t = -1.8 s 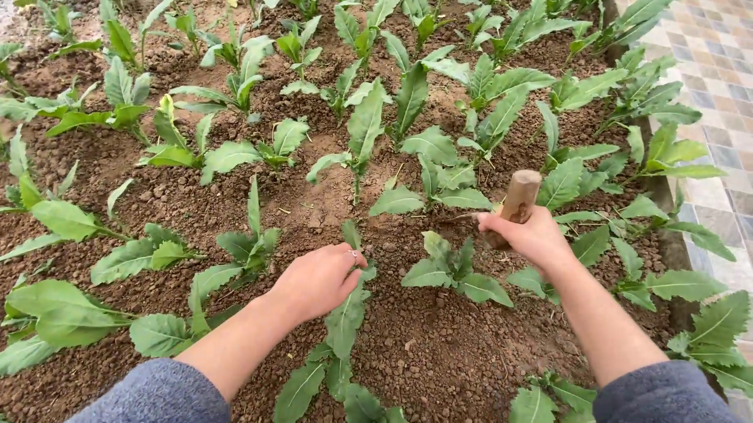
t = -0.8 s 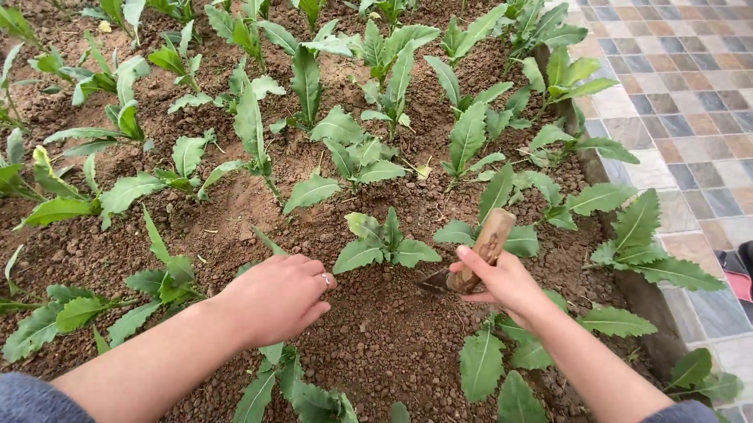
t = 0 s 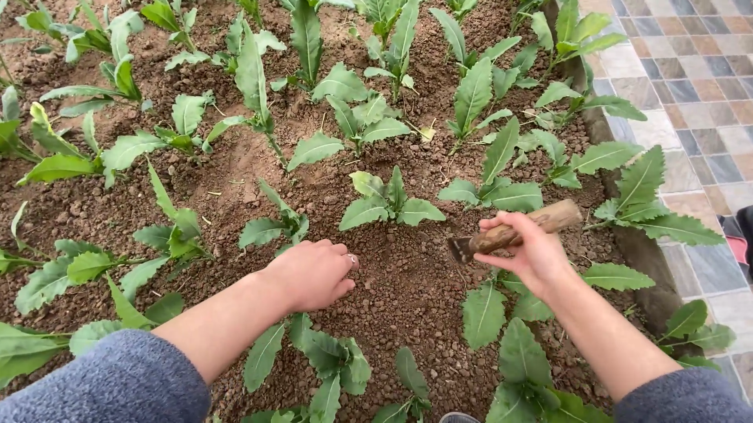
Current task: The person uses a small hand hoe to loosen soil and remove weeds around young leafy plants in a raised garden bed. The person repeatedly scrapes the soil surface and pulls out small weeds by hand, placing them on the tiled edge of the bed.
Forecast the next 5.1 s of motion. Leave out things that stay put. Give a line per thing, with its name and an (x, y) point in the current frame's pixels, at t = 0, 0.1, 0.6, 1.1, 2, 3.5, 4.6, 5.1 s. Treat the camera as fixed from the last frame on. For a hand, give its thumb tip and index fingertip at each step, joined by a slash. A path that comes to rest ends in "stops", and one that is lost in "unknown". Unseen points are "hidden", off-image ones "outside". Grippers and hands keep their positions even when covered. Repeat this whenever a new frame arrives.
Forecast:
small hand hoe with wooden handle: (508, 233) (517, 229) (527, 237) (500, 239) (496, 261) (489, 236) (494, 238) (490, 224)
left hand: (354, 282)/(342, 274) (350, 284)/(338, 275) (358, 280)/(347, 274) (365, 280)/(355, 272) (361, 277)/(349, 272) (362, 275)/(349, 269) (364, 280)/(353, 272) (389, 291)/(383, 282)
right hand: (497, 211)/(486, 220) (504, 207)/(496, 219) (542, 229)/(567, 219) (489, 264)/(508, 226) (499, 274)/(493, 267) (497, 256)/(498, 243) (509, 240)/(514, 230) (501, 201)/(498, 208)

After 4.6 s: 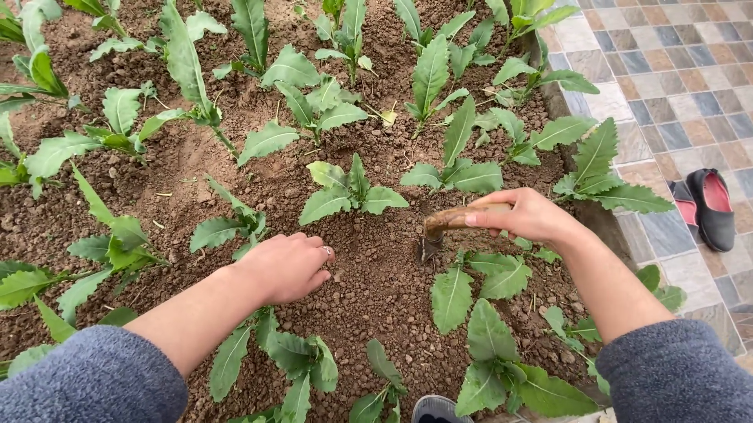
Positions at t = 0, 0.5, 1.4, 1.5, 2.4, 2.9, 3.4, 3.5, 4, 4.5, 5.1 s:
small hand hoe with wooden handle: (456, 219) (452, 205) (495, 227) (493, 231) (494, 237) (596, 239) (634, 324) (604, 324) (613, 338) (588, 335) (572, 336)
left hand: (328, 273)/(318, 265) (355, 281)/(350, 272) (504, 328)/(483, 300) (499, 326)/(479, 300) (493, 326)/(474, 301) (440, 277)/(444, 266) (505, 256)/(522, 240) (510, 268)/(527, 262) (511, 356)/(501, 348) (507, 339)/(491, 321) (500, 312)/(476, 288)
right hand: (471, 220)/(476, 208) (461, 181)/(460, 188) (496, 214)/(498, 221) (495, 218)/(498, 223) (494, 227)/(496, 233) (602, 208)/(598, 222) (627, 289)/(627, 305) (593, 291)/(594, 308) (598, 311)/(603, 333) (568, 318)/(573, 333) (550, 324)/(551, 340)

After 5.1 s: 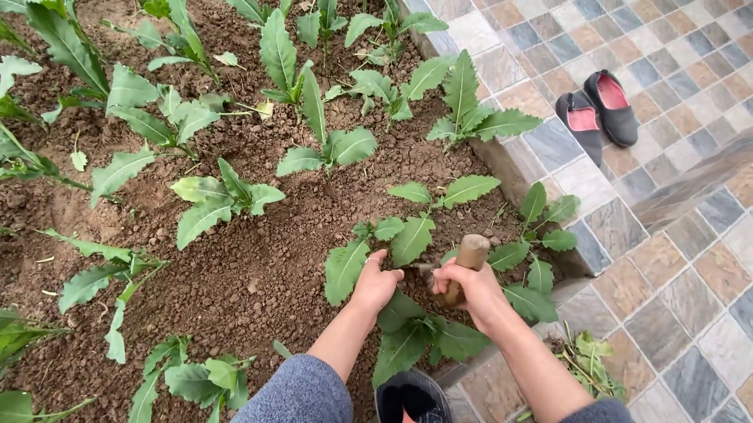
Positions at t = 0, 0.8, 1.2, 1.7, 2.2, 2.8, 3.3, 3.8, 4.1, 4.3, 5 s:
small hand hoe with wooden handle: (459, 276) (430, 190) (425, 195) (453, 227) (445, 211) (439, 213) (424, 216) (426, 211) (422, 213) (423, 197) (412, 199)
left hand: (401, 273)/(382, 255) (421, 264)/(409, 251) (458, 275)/(438, 262) (405, 258)/(406, 251) (374, 249)/(363, 222) (369, 245)/(355, 222) (366, 266)/(348, 244) (369, 279)/(351, 259) (366, 276)/(349, 257) (365, 276)/(348, 256) (363, 265)/(346, 247)
right hand: (437, 271)/(441, 286) (420, 167)/(414, 186) (408, 171)/(399, 189) (434, 221)/(433, 241) (422, 209)/(423, 228) (413, 218)/(418, 233) (404, 216)/(405, 229) (422, 203)/(423, 205) (417, 206)/(415, 211) (418, 191)/(414, 195) (404, 195)/(403, 201)

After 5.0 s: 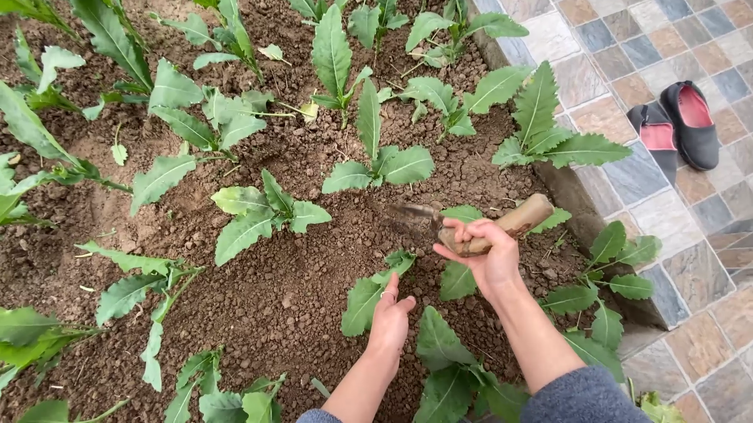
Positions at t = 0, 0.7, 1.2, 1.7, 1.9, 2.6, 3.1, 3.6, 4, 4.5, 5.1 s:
small hand hoe with wooden handle: (476, 237) (462, 226) (464, 227) (489, 234) (479, 243) (484, 239) (489, 241) (482, 250) (490, 258) (506, 285) (497, 289)
right hand: (467, 231)/(466, 239) (454, 223)/(451, 229) (457, 223)/(456, 226) (488, 223)/(488, 232) (468, 238)/(469, 245) (464, 235)/(467, 246) (467, 238)/(468, 250) (457, 246)/(457, 260) (470, 251)/(472, 264) (482, 282)/(487, 299) (471, 288)/(477, 303)

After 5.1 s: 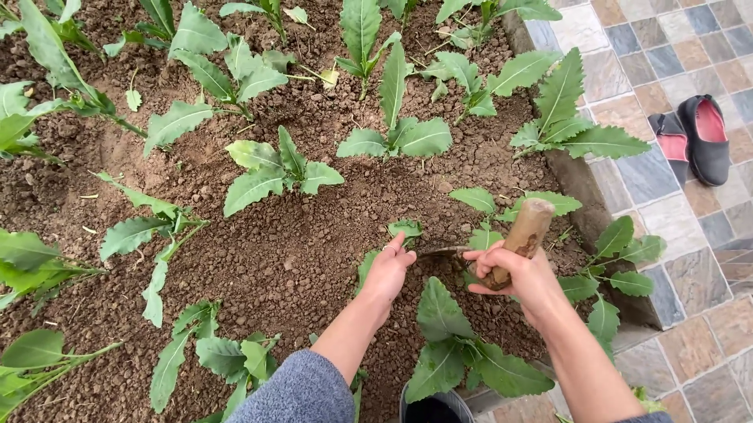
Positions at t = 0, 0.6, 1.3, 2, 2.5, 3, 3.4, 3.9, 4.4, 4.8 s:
small hand hoe with wooden handle: (504, 258) (503, 263) (675, 327) (573, 306) (555, 303) (540, 301) (539, 294) (551, 296) (577, 307) (586, 317)
left hand: (413, 255)/(400, 236) (417, 259)/(408, 238) (466, 276)/(467, 272) (475, 265)/(465, 262) (470, 249)/(463, 244) (458, 250)/(451, 243) (458, 251)/(449, 243) (455, 252)/(448, 245) (453, 253)/(447, 247) (456, 258)/(451, 253)
right hand: (477, 256)/(481, 271) (479, 265)/(484, 279) (662, 306)/(664, 330) (556, 290)/(552, 309) (534, 291)/(532, 308) (517, 292)/(514, 306) (517, 285)/(516, 299) (530, 285)/(528, 301) (559, 293)/(559, 311) (561, 303)/(562, 322)

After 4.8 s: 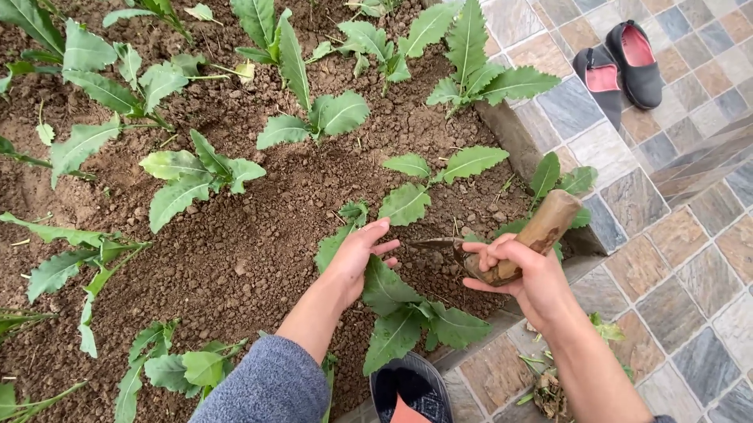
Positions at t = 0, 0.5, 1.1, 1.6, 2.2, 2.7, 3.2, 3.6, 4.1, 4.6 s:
small hand hoe with wooden handle: (512, 255) (522, 260) (513, 272) (523, 288) (515, 289) (538, 305) (537, 302) (518, 305) (468, 299) (437, 292)
left hand: (388, 225)/(389, 222) (387, 223)/(389, 220) (390, 225)/(392, 216) (388, 225)/(392, 220) (389, 227)/(392, 220) (434, 256)/(444, 258) (442, 356)/(443, 330) (431, 366)/(433, 334) (425, 368)/(429, 335) (426, 369)/(428, 337)
right hand: (488, 247)/(491, 265) (499, 253)/(503, 272) (487, 268)/(496, 283) (494, 280)/(502, 300) (488, 286)/(493, 300) (506, 300)/(508, 313) (513, 295)/(520, 312) (488, 305)/(491, 313) (440, 298)/(444, 312) (412, 293)/(417, 307)

